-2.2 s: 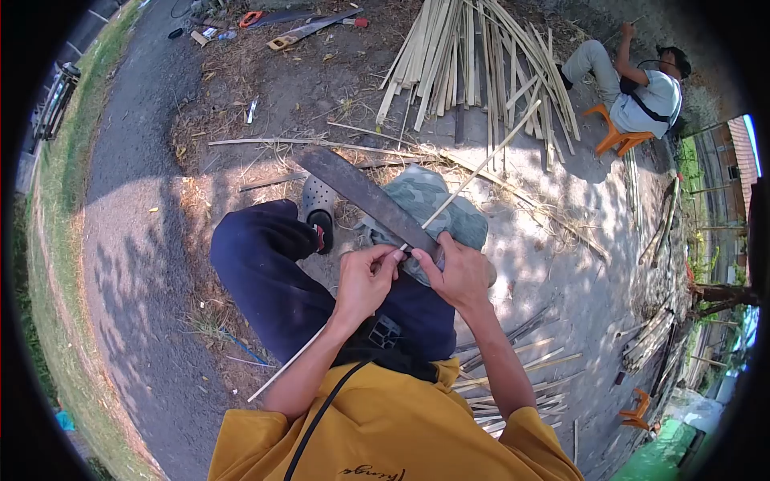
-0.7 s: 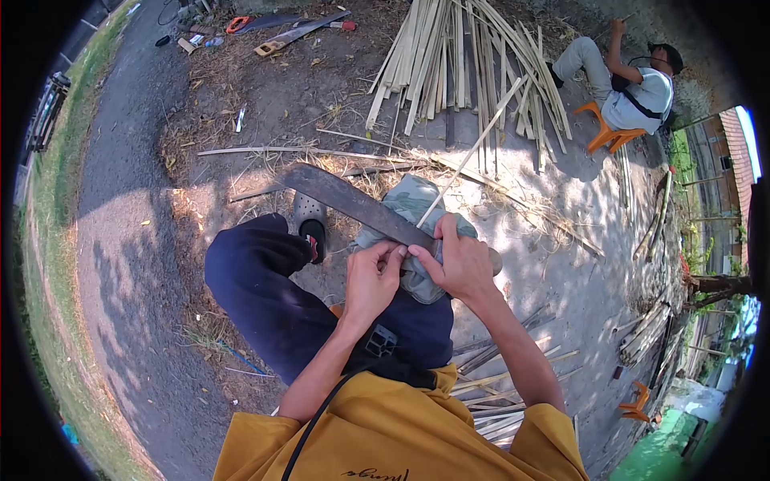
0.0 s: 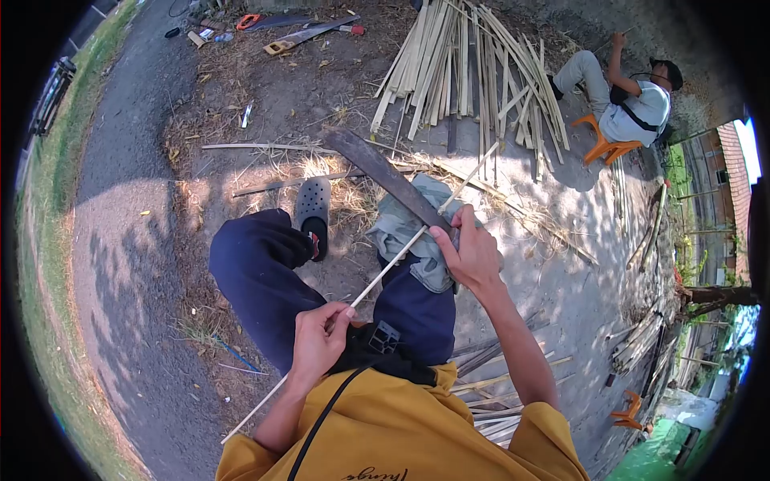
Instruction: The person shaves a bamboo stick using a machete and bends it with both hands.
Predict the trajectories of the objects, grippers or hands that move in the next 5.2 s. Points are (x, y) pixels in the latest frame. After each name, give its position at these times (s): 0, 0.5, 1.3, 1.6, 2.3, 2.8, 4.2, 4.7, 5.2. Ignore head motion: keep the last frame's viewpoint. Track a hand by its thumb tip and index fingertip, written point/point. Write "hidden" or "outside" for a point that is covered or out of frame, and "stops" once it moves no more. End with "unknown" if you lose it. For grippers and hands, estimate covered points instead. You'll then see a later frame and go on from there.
machete with a long dark blade: (403, 192) (397, 210) (388, 208) (392, 201) (401, 186) (403, 210) (389, 207) (389, 211) (394, 199)
thin pale bamboo stick: (361, 297) (414, 244) (397, 262) (375, 289) (301, 351) (397, 258) (411, 244) (411, 246) (392, 269)
left hand: (349, 306)/(351, 310) (414, 238)/(416, 243) (393, 262)/(397, 272) (369, 290)/(374, 300) (292, 356)/(294, 365) (395, 260)/(396, 276) (413, 241)/(414, 246) (411, 246)/(409, 247) (392, 269)/(386, 273)
right hand: (432, 227)/(458, 219) (429, 247)/(455, 227) (423, 239)/(449, 224) (425, 236)/(449, 223) (429, 227)/(454, 220) (437, 256)/(467, 230) (425, 244)/(448, 247) stops

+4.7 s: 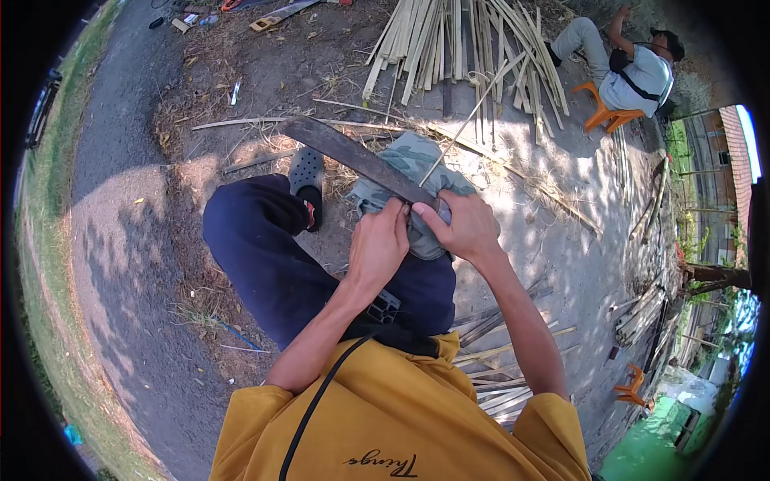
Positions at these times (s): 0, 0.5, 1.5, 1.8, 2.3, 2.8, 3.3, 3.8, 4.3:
machete with a long dark blade: (379, 171) (383, 158) (388, 149) (403, 137) (408, 137) (411, 138) (388, 158) (384, 156) (381, 159)
thin pale bamboo stick: (403, 206) (384, 231) (316, 318) (285, 356) (312, 298) (335, 268) (367, 261) (346, 290) (342, 293)
left hand: (403, 206)/(401, 207) (384, 231)/(378, 235) (309, 329)/(303, 331) (277, 367)/(275, 367) (327, 265)/(320, 254) (361, 240)/(366, 250) (389, 233)/(396, 233) (372, 254)/(380, 253) (367, 259)/(377, 258)
right hand: (415, 205)/(442, 208) (415, 199)/(439, 205) (421, 192)/(438, 194) (430, 186)/(444, 197) (434, 185)/(443, 195) (438, 190)/(446, 197) (427, 201)/(442, 205) (422, 198)/(444, 199) (420, 197)/(439, 200)

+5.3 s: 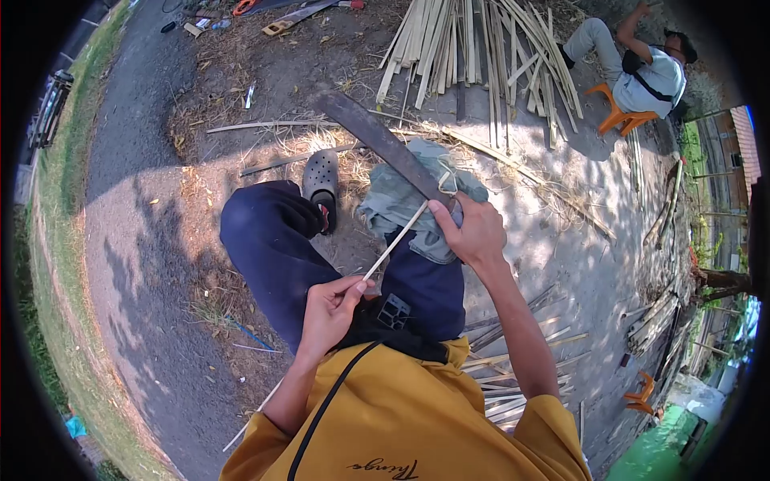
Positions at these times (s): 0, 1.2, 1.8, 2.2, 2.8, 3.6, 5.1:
machete with a long dark blade: (398, 158) (409, 150) (468, 138) (547, 158) (553, 133) (602, 189) (440, 164)
thin pale bamboo stick: (336, 315) (303, 334) (319, 271) (364, 248) (405, 255) (347, 233) (372, 265)
left hand: (363, 282)/(372, 282) (317, 313)/(325, 312) (330, 250)/(345, 252) (378, 221)/(390, 233) (413, 247)/(419, 250) (395, 228)/(396, 218) (418, 226)/(414, 230)
right hand: (429, 207)/(452, 204) (440, 199)/(457, 196) (480, 190)/(469, 217) (535, 209)/(518, 225) (502, 217)/(514, 223) (528, 226)/(542, 240) (470, 229)/(477, 237)

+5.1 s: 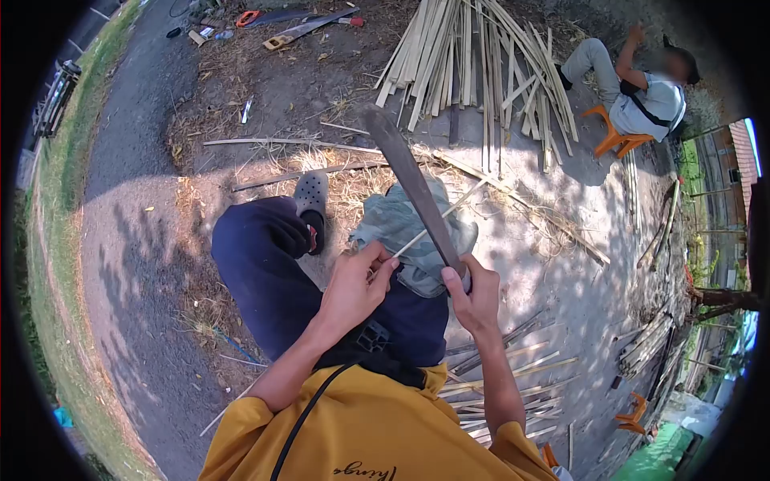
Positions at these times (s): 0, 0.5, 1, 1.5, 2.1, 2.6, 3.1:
machete with a long dark blade: (419, 196) (375, 209) (386, 207) (388, 196) (388, 201) (378, 207) (376, 207)
thin pale bamboo stick: (346, 295) (356, 283) (337, 304) (335, 306) (326, 312) (325, 312) (316, 317)
left hand: (393, 258)/(389, 262) (393, 251)/(394, 248) (363, 283)/(364, 278) (363, 283)/(366, 281) (348, 290)/(353, 291) (354, 288)/(355, 282) (345, 296)/(348, 292)
right hand: (445, 263)/(455, 269) (408, 256)/(437, 256) (414, 252)/(439, 251) (417, 250)/(439, 251) (409, 249)/(433, 250) (405, 250)/(429, 247) (407, 251)/(431, 253)

